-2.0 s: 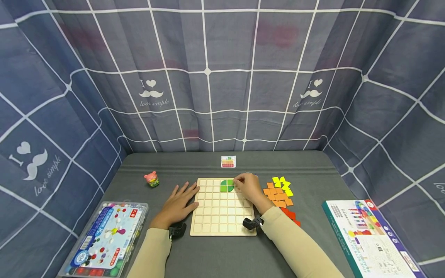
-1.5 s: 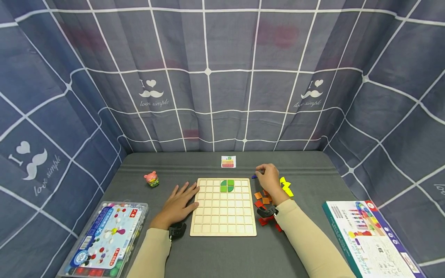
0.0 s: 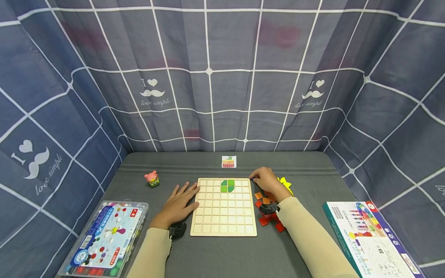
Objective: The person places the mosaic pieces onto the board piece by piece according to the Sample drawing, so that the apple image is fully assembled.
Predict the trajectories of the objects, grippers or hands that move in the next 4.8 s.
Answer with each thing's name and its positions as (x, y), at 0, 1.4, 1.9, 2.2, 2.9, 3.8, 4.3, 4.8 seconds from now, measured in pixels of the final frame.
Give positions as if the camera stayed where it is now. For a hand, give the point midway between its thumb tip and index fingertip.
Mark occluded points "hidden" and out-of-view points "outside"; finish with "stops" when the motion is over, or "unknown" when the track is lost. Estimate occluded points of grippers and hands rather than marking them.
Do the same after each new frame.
blue mosaic piece: (253, 178) (216, 188) stops
right hand: (250, 180) (214, 192) (215, 192) (214, 193) (216, 190) (236, 184) (256, 180) (273, 174)

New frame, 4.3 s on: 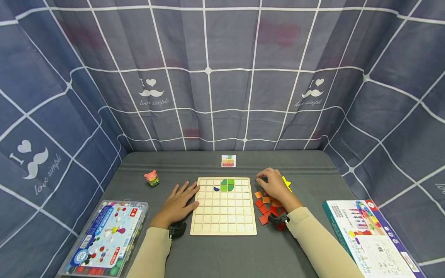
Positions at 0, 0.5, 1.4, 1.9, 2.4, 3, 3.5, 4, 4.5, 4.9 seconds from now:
yellow square tile: hidden hidden (282, 178) (282, 179) (266, 177) (226, 182) (206, 193) (201, 195) stops
right hand: (256, 179) (273, 173) (283, 178) (284, 179) (267, 175) (227, 182) (205, 192) (199, 195) (200, 196) (206, 191)

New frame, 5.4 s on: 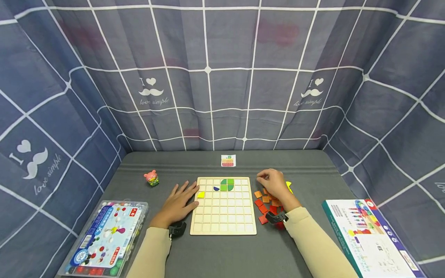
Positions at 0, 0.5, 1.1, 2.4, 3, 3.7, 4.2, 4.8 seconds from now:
yellow square tile: (275, 179) (275, 179) (273, 179) (225, 183) (208, 194) stops
right hand: (256, 179) (274, 180) (273, 180) (224, 187) (205, 199) (205, 198) (223, 189) (266, 179)

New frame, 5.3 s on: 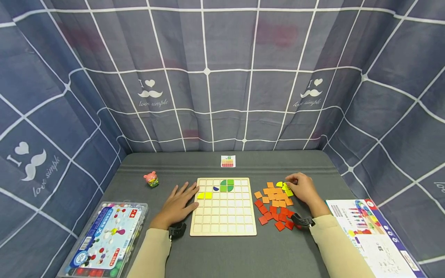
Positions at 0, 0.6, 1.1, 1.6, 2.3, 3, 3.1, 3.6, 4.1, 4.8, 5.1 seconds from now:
yellow square tile: (285, 188) (285, 188) (284, 187) (283, 182) (257, 182) (221, 194) (219, 194) (215, 196) stops
right hand: (286, 183) (284, 189) (284, 189) (280, 183) (255, 184) (216, 195) (214, 195) (210, 195) (211, 197) (216, 193) (238, 183)

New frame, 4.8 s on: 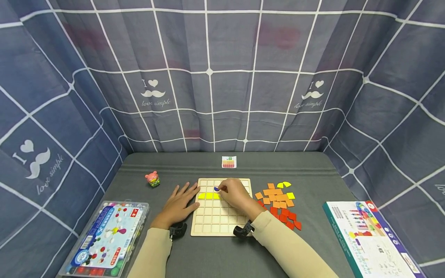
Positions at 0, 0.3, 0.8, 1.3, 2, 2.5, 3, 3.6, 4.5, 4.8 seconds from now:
yellow square tile: (280, 185) (280, 185) (280, 185) (280, 185) (281, 185) (267, 182) (240, 192) (225, 195) stops
right hand: (217, 193) (239, 184) (274, 180) (280, 185) (280, 187) (268, 184) (240, 192) (223, 195) (224, 196) (236, 190)

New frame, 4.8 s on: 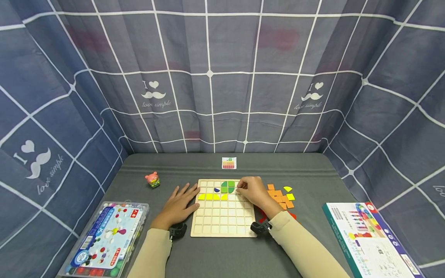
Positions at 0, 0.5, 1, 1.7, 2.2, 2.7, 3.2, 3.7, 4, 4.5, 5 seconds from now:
yellow square tile: (290, 197) (290, 197) (290, 197) (290, 196) (291, 198) (283, 191) (243, 196) (230, 196) stops
right hand: (236, 191) (271, 181) (287, 185) (290, 199) (290, 202) (283, 193) (242, 199) (229, 201) (229, 201) (248, 190) (280, 186)

